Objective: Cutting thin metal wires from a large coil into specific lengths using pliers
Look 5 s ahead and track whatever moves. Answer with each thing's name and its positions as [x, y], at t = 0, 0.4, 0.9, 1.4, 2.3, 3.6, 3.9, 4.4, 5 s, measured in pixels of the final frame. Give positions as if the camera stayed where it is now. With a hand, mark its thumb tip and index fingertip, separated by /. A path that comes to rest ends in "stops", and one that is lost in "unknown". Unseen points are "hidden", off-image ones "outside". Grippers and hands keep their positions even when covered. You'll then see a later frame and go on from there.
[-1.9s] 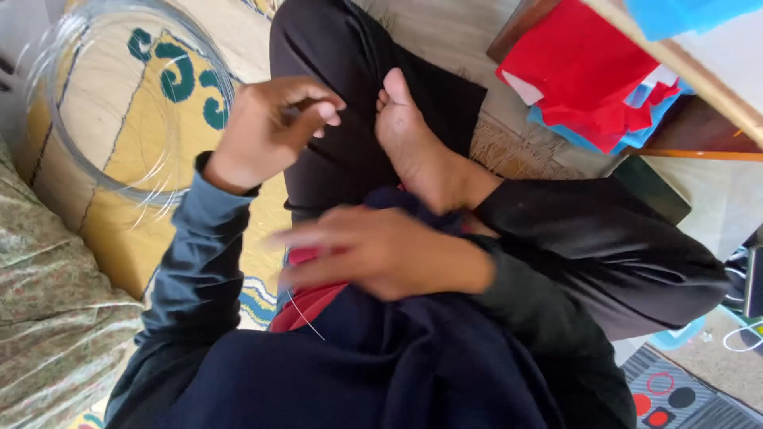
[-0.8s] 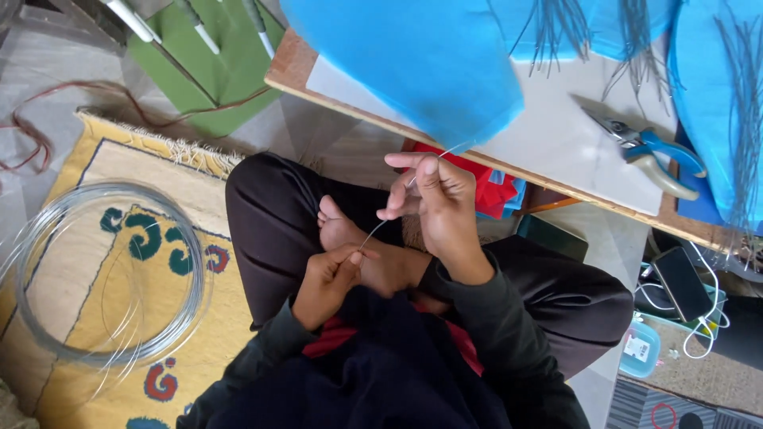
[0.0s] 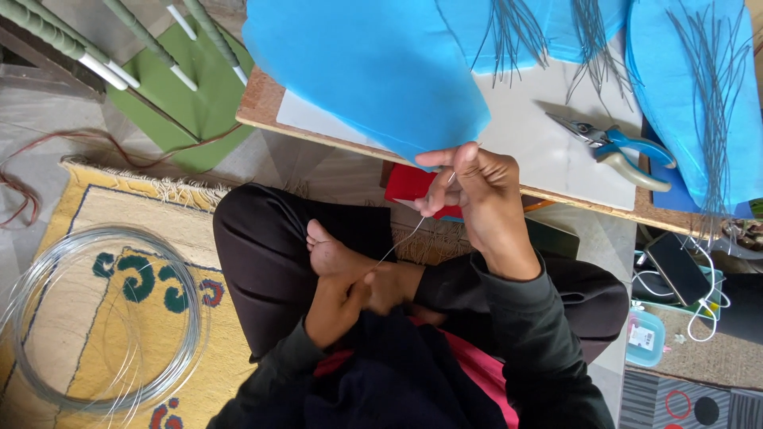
long silver wire strand: [411, 232] [411, 188] [454, 90] [454, 61] [438, 65] [491, 133] [487, 135] [494, 141] [494, 137]
left hand: [365, 276]/[376, 281] [405, 166]/[433, 169] outside [400, 10]/outside [409, 30]/[370, 6] [413, 33]/[373, 11] [413, 34]/[374, 5] stops
right hand: [473, 145]/[427, 157] [439, 183]/[413, 149] [498, 171]/[483, 113] [492, 115]/[473, 84] [467, 96]/[452, 69] [533, 175]/[514, 136] [542, 182]/[511, 146] [540, 179]/[524, 151] [541, 173]/[522, 149]

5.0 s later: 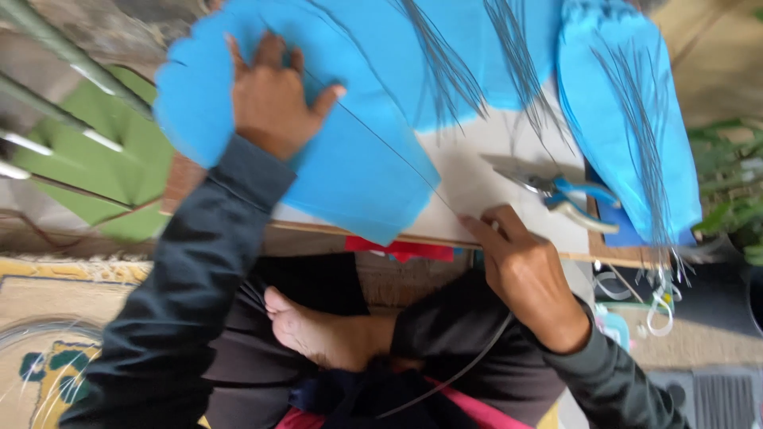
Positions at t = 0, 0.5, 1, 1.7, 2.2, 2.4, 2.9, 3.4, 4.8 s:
blue-handled needle-nose pliers: [550, 191] [550, 191] [550, 191] [550, 191] [550, 191] [550, 191] [560, 195] [392, 351] [372, 313]
long silver wire strand: [439, 195] [440, 197] [444, 198] [450, 207] [481, 260] [461, 302] [431, 319] [391, 296] [388, 318]
left hand: [340, 84]/[291, 53] [344, 93]/[299, 54] [351, 92]/[303, 53] [385, 109]/[379, 107] [474, 255]/[459, 253] [438, 295]/[427, 303] [340, 300]/[348, 300] [326, 302]/[328, 295] [341, 317]/[343, 323]
right hand: [490, 240]/[467, 218] [490, 250]/[466, 224] [491, 253]/[467, 225] [496, 253]/[481, 227] [511, 279]/[489, 264] [481, 319]/[483, 295] [581, 231]/[604, 219] [400, 399]/[387, 375] [365, 357]/[369, 350]

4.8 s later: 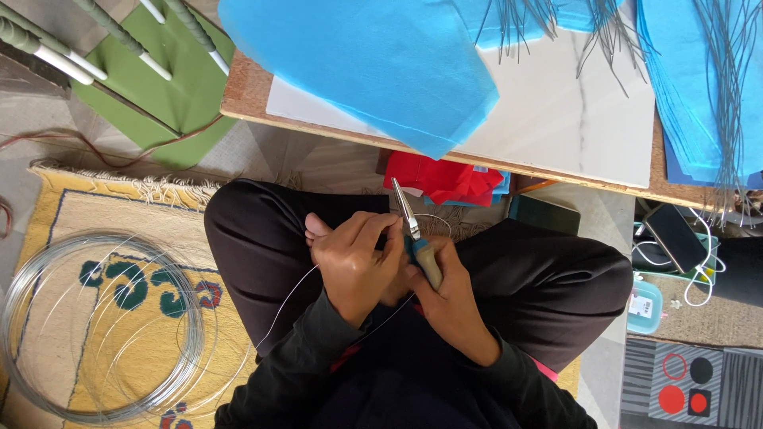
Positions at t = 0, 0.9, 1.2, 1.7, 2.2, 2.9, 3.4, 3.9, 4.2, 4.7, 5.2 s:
blue-handled needle-nose pliers: [415, 236] [419, 237] [435, 245] [431, 267] [430, 288] [621, 154] [595, 129] [610, 131] stops
long silver wire strand: [439, 219] [444, 226] [398, 320] hidden hidden hidden [407, 320] [388, 325] [431, 228] [443, 235] [445, 240]
left hand: [393, 217]/[396, 220] [405, 222]/[409, 224] [409, 228]/[412, 230] [412, 229]/[420, 237] [416, 233]/[420, 235] [423, 224]/[432, 233] [445, 235]/[445, 239] [423, 214]/[426, 218] [425, 214]/[432, 220] [436, 230]/[443, 240] [435, 241]/[442, 249]
right hand: [409, 267]/[414, 261] [412, 250]/[424, 255] [414, 257]/[419, 278] [426, 282]/[412, 300] [447, 315]/[399, 325] [592, 183]/[634, 173] [578, 159]/[612, 141] [575, 192]/[575, 181] [430, 235]/[435, 232] [446, 235]/[446, 231] [461, 227]/[460, 225]

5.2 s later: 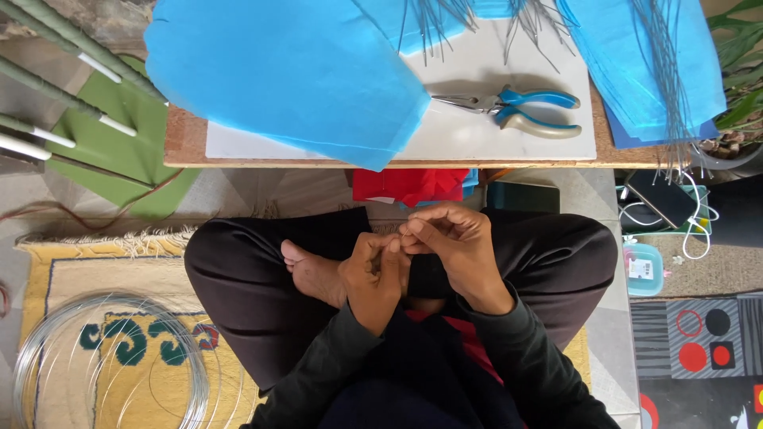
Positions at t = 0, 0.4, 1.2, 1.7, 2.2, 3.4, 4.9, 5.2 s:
long silver wire strand: [401, 236] [400, 227] [404, 230] [415, 215] [408, 191] [433, 161] [401, 210] [535, 204]
short silver wire piece: hidden [374, 337] [376, 338] [411, 216] [401, 191] [431, 158] outside outside
left hand: [390, 240]/[400, 245] [397, 230]/[401, 236] [399, 233]/[409, 238] [402, 229]/[416, 232] [383, 234]/[403, 225] [356, 252]/[376, 252] outside outside
right hand: [414, 221]/[412, 219] [407, 231]/[408, 228] [410, 222]/[409, 221] [430, 191]/[429, 202] [451, 90]/[444, 98] outside [410, 145]/[428, 73] [515, 24]/outside

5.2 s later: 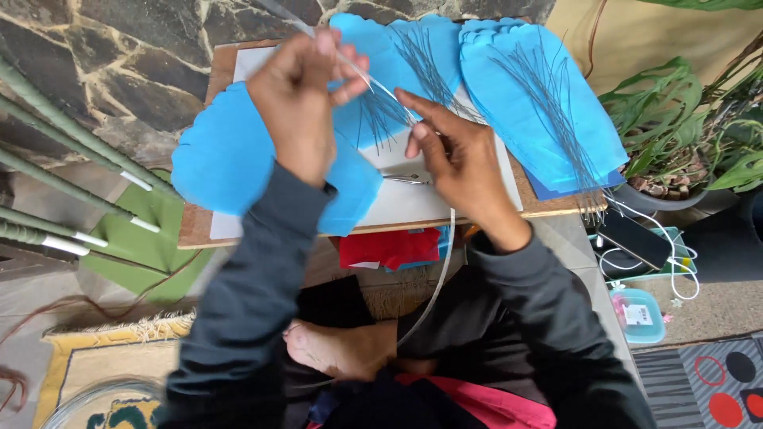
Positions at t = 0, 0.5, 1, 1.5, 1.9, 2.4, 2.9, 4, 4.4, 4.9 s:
blue-handled needle-nose pliers: [422, 181] [422, 181] [436, 183] [361, 289] [335, 268] [332, 266] [329, 262] [357, 250] [370, 251] [419, 252]
long silver wire strand: [451, 244] [463, 288] [428, 289] [389, 263] [392, 273] [390, 277] [391, 277] [370, 396] [385, 382] [394, 377]
short silver wire piece: [358, 72] [234, 142] [154, 231] [128, 282] [133, 319] [138, 327] [147, 333] [204, 278] [166, 237] [264, 141]
short silver wire piece: hidden hidden hidden hidden hidden hidden hidden [201, 281] [167, 239] [268, 132]
left hand: [328, 44]/[331, 38] [339, 173]/[349, 175] [287, 213]/[297, 209] [266, 237]/[276, 238] [269, 256]/[274, 252] [269, 261]/[275, 255] [269, 259]/[284, 258] [291, 244]/[308, 244] [311, 225]/[325, 232] [349, 186]/[353, 191]
right hand: [412, 129]/[399, 93] [426, 207]/[382, 195] [441, 203]/[455, 187] [362, 332]/[357, 313] [334, 310]/[340, 300] [331, 302]/[331, 291] [324, 288]/[324, 285] [343, 269]/[352, 288] [359, 266]/[355, 281] [406, 262]/[404, 283]

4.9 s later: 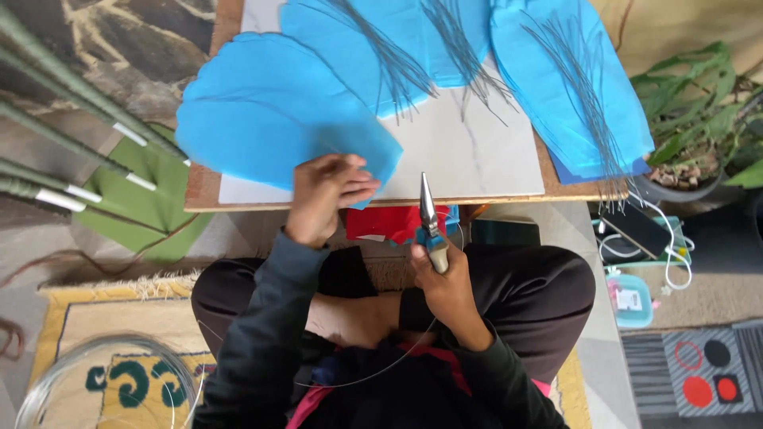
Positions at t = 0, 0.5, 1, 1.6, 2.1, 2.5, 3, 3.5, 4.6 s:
blue-handled needle-nose pliers: [432, 232] [444, 236] [438, 234] [436, 235] [438, 241] [441, 245] [437, 249] [394, 286] [474, 151]
long silver wire strand: [399, 357] [436, 353] [427, 342] [428, 336] [428, 337] [427, 339] [427, 344] [393, 380] [397, 297]
short silver wire piece: [268, 101] [309, 135] [310, 120] [313, 119] [307, 130] [309, 138] [249, 157] [334, 229] [314, 214]
short silver wire piece: [274, 91] [320, 127] [315, 115] [316, 109] [326, 120] [329, 107] stops
left hand: [360, 157]/[362, 162] [301, 110]/[304, 128] [233, 122]/[241, 106] [232, 107]/[238, 95] [238, 93]/[241, 97] [259, 75]/[236, 63] [229, 51]/[232, 52] [366, 255]/[370, 251] [329, 234]/[339, 227]
right hand: [417, 242]/[412, 263] [426, 243]/[422, 261] [416, 251]/[416, 255] [413, 253]/[414, 254] [416, 256]/[416, 259] [414, 259]/[418, 263] [413, 264]/[415, 266] [383, 318]/[385, 324] [472, 179]/[493, 170]

